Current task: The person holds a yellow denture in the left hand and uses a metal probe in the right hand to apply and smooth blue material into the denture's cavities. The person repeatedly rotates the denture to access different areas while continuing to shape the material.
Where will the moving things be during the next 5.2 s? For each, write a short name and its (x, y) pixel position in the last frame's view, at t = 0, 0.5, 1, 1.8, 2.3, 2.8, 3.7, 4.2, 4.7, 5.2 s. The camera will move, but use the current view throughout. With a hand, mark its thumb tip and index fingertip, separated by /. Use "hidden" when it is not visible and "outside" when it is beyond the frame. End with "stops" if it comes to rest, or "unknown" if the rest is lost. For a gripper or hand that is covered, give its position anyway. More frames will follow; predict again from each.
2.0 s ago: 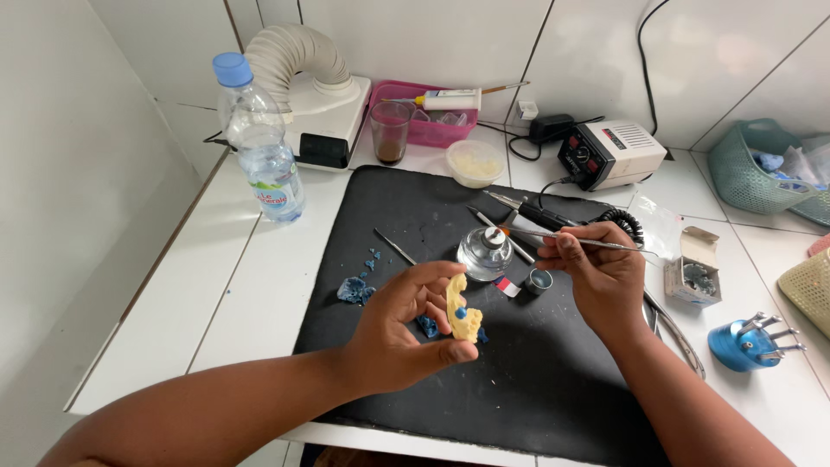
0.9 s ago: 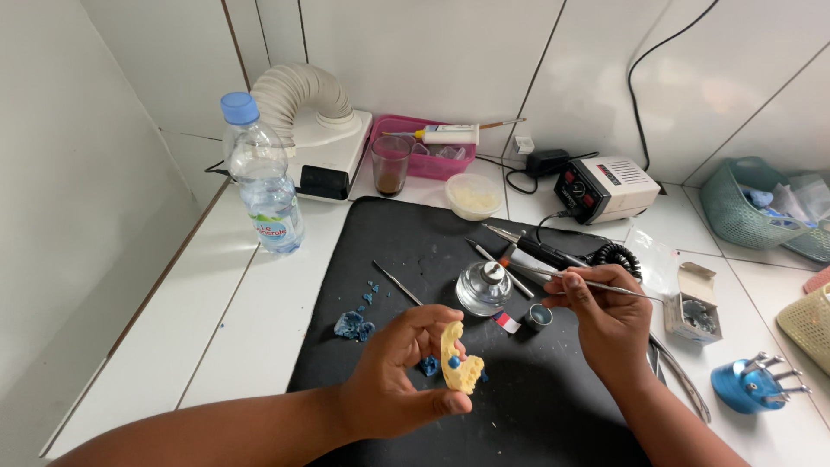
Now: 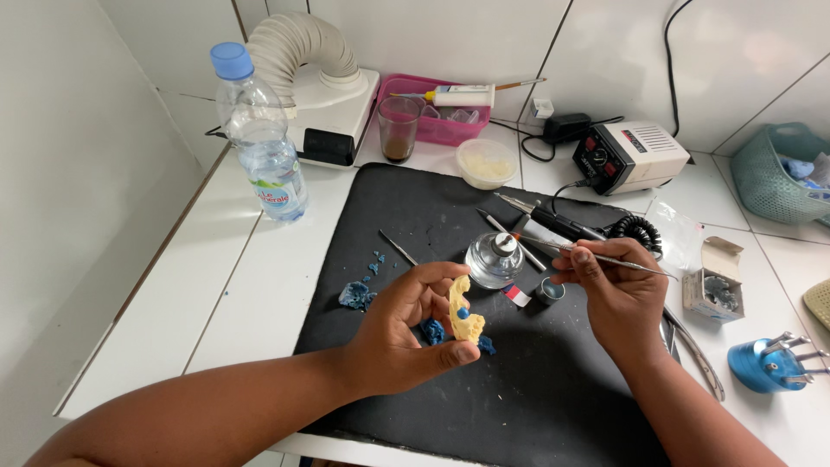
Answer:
yellow denture model: (462, 311) (461, 308) (467, 308) (482, 346) (483, 347) (483, 349) (480, 341) (478, 338) (464, 320) (462, 318)
metal dental probe: (595, 256) (559, 299) (552, 298) (614, 357) (627, 372) (627, 374) (610, 267) (599, 261) (604, 263) (564, 317)
left hand: (473, 359)/(468, 273) (471, 356)/(464, 268) (474, 355)/(473, 270) (493, 405)/(482, 304) (496, 408)/(482, 307) (496, 409)/(483, 310) (491, 398)/(482, 300) (488, 395)/(480, 301) (481, 371)/(461, 284) (480, 370)/(461, 282)
right hand: (583, 253)/(577, 250) (545, 304)/(549, 303) (529, 309)/(533, 310) (603, 361)/(622, 359) (605, 368)/(625, 362) (599, 364)/(622, 366) (594, 257)/(604, 260) (576, 257)/(585, 253) (579, 257)/(590, 254) (529, 327)/(543, 325)

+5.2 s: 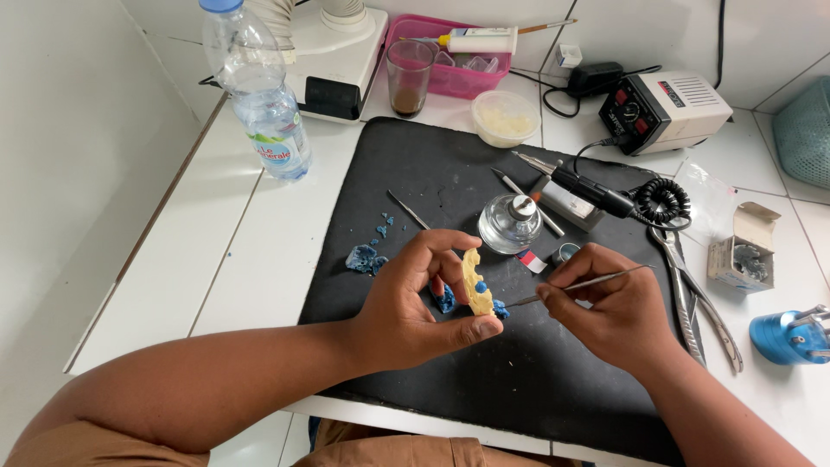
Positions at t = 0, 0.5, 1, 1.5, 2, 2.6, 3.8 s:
yellow denture model: (475, 284) (477, 285) (480, 284) (492, 297) (497, 347) (495, 354) (492, 354)
metal dental probe: (580, 284) (575, 280) (630, 227) (669, 306) (658, 345) (642, 354) (679, 328)
left hand: (491, 336)/(474, 246) (493, 337)/(477, 248) (495, 333)/(481, 246) (496, 336)/(509, 253) (489, 334)/(540, 315) (483, 337)/(538, 327) (486, 341)/(536, 322)
right hand: (542, 293)/(556, 291) (538, 289)/(551, 290) (606, 219)/(619, 217) (644, 301)/(659, 302) (626, 344)/(654, 346) (600, 347)/(637, 352) (643, 315)/(663, 318)

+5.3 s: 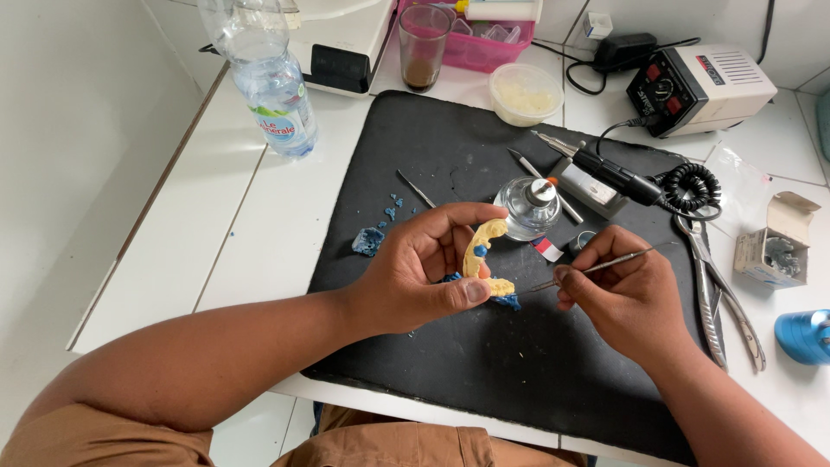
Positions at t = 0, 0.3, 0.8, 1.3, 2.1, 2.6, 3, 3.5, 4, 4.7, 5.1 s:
yellow denture model: (476, 261) (476, 263) (477, 264) (479, 268) (482, 266) (492, 267) (507, 295) (509, 330) (506, 346) stops
metal dental probe: (593, 269) (594, 268) (595, 269) (594, 269) (658, 243) (656, 207) (707, 273) (675, 345) (674, 359) stops
left hand: (482, 287)/(502, 220) (482, 287)/(504, 222) (482, 291)/(504, 224) (483, 296)/(505, 229) (487, 292)/(508, 225) (496, 292)/(518, 230) (507, 299)/(538, 256) (496, 315)/(553, 302) (495, 325)/(549, 323) stops
right hand: (561, 272)/(577, 274) (565, 268)/(582, 271) (562, 272)/(579, 275) (561, 272)/(577, 274) (617, 237)/(633, 237) (636, 196)/(650, 198) (686, 267)/(697, 273) (657, 336)/(694, 332) (644, 342)/(674, 346) (632, 343)/(660, 352) (641, 342)/(666, 346)

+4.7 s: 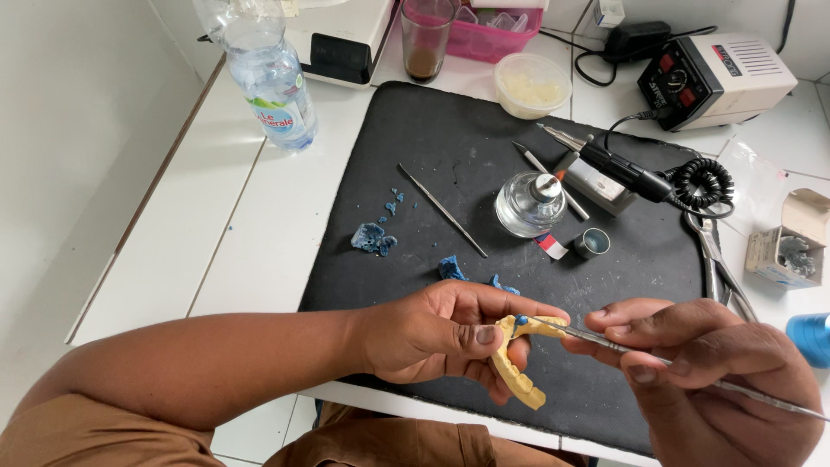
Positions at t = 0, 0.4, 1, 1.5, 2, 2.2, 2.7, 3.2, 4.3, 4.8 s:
yellow denture model: (510, 348) (510, 347) (512, 348) (518, 317) (500, 284) (484, 269) (489, 274) (491, 277) (492, 274) (506, 301)
metal dental probe: (677, 365) (678, 364) (681, 364) (723, 272) (616, 264) (605, 269) (603, 267) (602, 270) (646, 272) (690, 306)
left hand: (501, 328)/(553, 322) (502, 328)/(554, 322) (505, 327)/(557, 323) (517, 370)/(527, 271) (511, 339)/(489, 249) (506, 316)/(473, 230) (505, 325)/(483, 235) (508, 328)/(487, 235) (505, 325)/(490, 233) (506, 325)/(518, 268)
right hand: (638, 345)/(668, 354) (647, 344)/(673, 349) (645, 346)/(674, 353) (725, 273)/(738, 270) (591, 263)/(599, 256) (582, 267)/(588, 262) (571, 268)/(578, 266) (572, 271)/(578, 270) (615, 268)/(624, 263) (687, 306)/(703, 299)

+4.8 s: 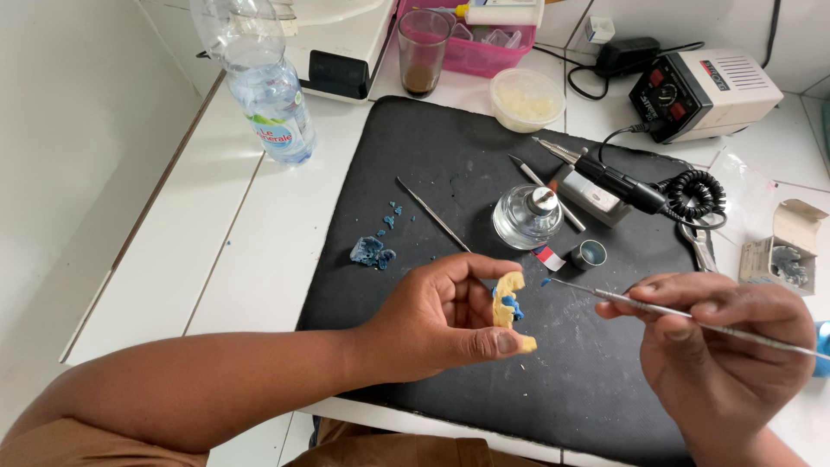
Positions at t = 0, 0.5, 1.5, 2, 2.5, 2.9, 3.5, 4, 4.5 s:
metal dental probe: (687, 317) (665, 241) (679, 286) (682, 336) (678, 358) stops
left hand: (506, 338)/(516, 280) (511, 343)/(524, 289) (517, 340)/(529, 276) (517, 359)/(531, 274) (520, 368)/(515, 276) (520, 371)/(515, 281) stops
right hand: (684, 316)/(699, 310) (653, 234)/(652, 229) (674, 287)/(672, 279) (680, 336)/(683, 328) (668, 360)/(687, 360) (661, 363)/(676, 368) stops

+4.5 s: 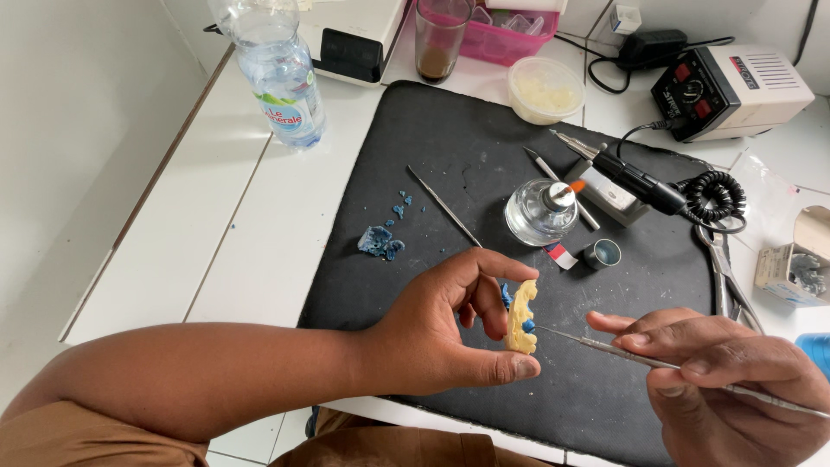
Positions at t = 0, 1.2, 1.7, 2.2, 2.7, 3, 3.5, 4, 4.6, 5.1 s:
yellow denture model: (521, 319) (487, 263) (487, 268) (491, 274) (497, 272) (511, 281) (513, 290) (524, 336) (523, 355) (523, 362)
metal dental probe: (685, 370) (610, 276) (605, 277) (606, 276) (686, 252) (666, 233) (672, 233) (696, 334) (682, 357) (683, 366)
left hand: (527, 375)/(527, 282) (499, 312)/(489, 225) (497, 317)/(488, 231) (501, 323)/(495, 236) (510, 322)/(504, 236) (515, 327)/(527, 241) (514, 322)/(526, 258) (506, 317)/(541, 311) (507, 325)/(538, 334) (505, 330)/(539, 339)
right hand: (669, 371)/(686, 371) (577, 275)/(588, 281) (572, 275)/(581, 283) (579, 272)/(589, 277) (657, 245)/(649, 241) (647, 225)/(638, 211) (660, 225)/(651, 217) (685, 338)/(697, 338) (662, 351)/(686, 364) (650, 354)/(680, 372)

